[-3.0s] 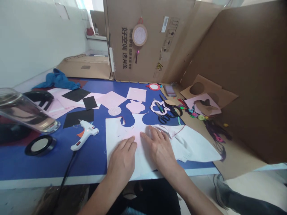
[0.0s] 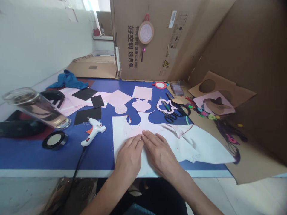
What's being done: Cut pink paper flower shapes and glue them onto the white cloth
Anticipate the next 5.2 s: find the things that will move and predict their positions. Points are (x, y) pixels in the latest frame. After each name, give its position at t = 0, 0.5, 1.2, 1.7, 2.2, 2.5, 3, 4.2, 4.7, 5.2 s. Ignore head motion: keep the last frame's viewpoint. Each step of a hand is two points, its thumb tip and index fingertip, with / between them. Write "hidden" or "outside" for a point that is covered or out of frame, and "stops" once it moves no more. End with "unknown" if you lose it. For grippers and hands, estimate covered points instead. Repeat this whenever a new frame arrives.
left hand: (136, 148)/(144, 141) (135, 148)/(144, 141) (131, 136)/(141, 136) (127, 133)/(137, 132) (123, 143)/(137, 139) (121, 144)/(134, 142) (130, 148)/(142, 146) stops
right hand: (153, 148)/(141, 136) (152, 147)/(140, 137) (152, 146)/(141, 136) (152, 147)/(141, 136) (149, 145)/(141, 137) (149, 146)/(141, 137) (151, 146)/(141, 137) (156, 121)/(145, 117) (164, 106)/(159, 100) (155, 118)/(143, 114)

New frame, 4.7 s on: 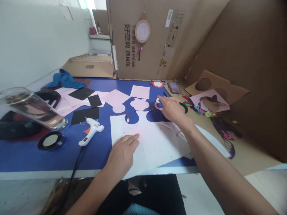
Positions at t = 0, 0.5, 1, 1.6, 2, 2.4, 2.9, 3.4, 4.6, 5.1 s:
left hand: (126, 149)/(139, 146) (127, 149)/(139, 147) (130, 148)/(141, 143) (127, 151)/(141, 143) (128, 142)/(140, 140) (129, 137)/(139, 137) (127, 136)/(138, 136) (128, 149)/(141, 144) (129, 150)/(139, 147) (132, 149)/(140, 147)
right hand: (161, 105)/(157, 99) (153, 117)/(141, 113) (150, 147)/(137, 137) (152, 149)/(138, 141) (150, 149)/(138, 141) (151, 148)/(138, 141) (151, 148)/(138, 141) (152, 148)/(138, 140) (148, 131)/(139, 126) (141, 134)/(132, 131)

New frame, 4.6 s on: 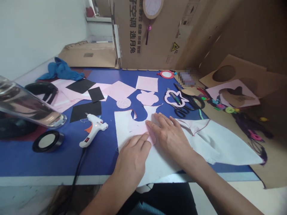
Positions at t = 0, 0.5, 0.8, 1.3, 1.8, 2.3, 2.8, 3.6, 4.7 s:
white hot glue gun: (96, 127) (96, 127) (96, 127) (96, 127) (96, 127) (96, 127) (95, 128) (95, 126) (199, 155)
left hand: (137, 151)/(150, 148) (141, 150)/(151, 148) (139, 150)/(151, 147) (139, 150)/(151, 145) (137, 150)/(151, 146) (135, 152)/(151, 148) (89, 143)/(91, 135) (88, 141)/(88, 145) (147, 146)/(150, 140)
right hand: (159, 129)/(148, 123) (150, 132)/(140, 128) (170, 127)/(152, 120) (170, 141)/(152, 132) (171, 142)/(153, 133) (171, 142)/(153, 134) (172, 146)/(153, 136) (169, 159)/(156, 147) (201, 173)/(187, 175)

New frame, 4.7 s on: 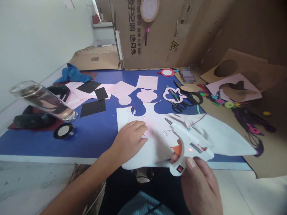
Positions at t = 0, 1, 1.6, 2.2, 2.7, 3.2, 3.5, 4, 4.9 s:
white hot glue gun: (188, 143) (185, 143) (163, 133) (157, 129) (157, 129) (159, 129) stops
pink paper flower cutout: (146, 129) (147, 124) stops
left hand: (144, 137)/(146, 131) (141, 128)/(145, 130) (140, 123)/(141, 128) stops
right hand: (185, 156)/(175, 159) (179, 151)/(176, 159) (161, 141)/(165, 147) (155, 138)/(160, 144) (155, 138)/(161, 145) (157, 138)/(158, 138) (157, 138)/(159, 138) (157, 138)/(157, 135) (158, 139)/(158, 135)

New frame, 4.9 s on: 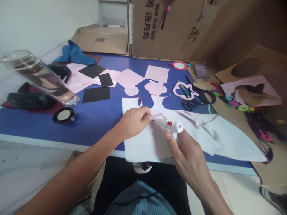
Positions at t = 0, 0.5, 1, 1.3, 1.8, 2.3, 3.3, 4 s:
white hot glue gun: (169, 126) (172, 128) (193, 134) (198, 134) (201, 135) (205, 137) stops
left hand: (147, 117)/(148, 121) (147, 117)/(148, 121) (148, 119)/(151, 122) (149, 125)/(149, 128) (154, 141)/(150, 131) (156, 143)/(152, 132) (153, 137)/(154, 124) (154, 132)/(154, 119)
right hand: (168, 135)/(166, 131) (171, 137)/(169, 132) (189, 144)/(184, 141) (193, 143)/(187, 141) (196, 144)/(189, 142) (200, 147)/(193, 141) stops

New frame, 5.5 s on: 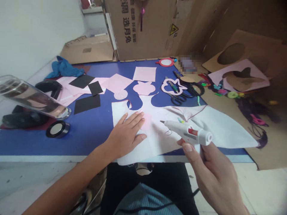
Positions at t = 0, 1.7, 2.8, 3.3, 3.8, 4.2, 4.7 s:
white hot glue gun: (189, 133) (187, 131) (177, 121) (162, 113) stops
right hand: (183, 144)/(179, 136) (184, 142)/(180, 137) (175, 130)/(179, 138) (162, 119)/(174, 130) (158, 119)/(166, 127) (158, 118)/(169, 127) (161, 119)/(169, 128)

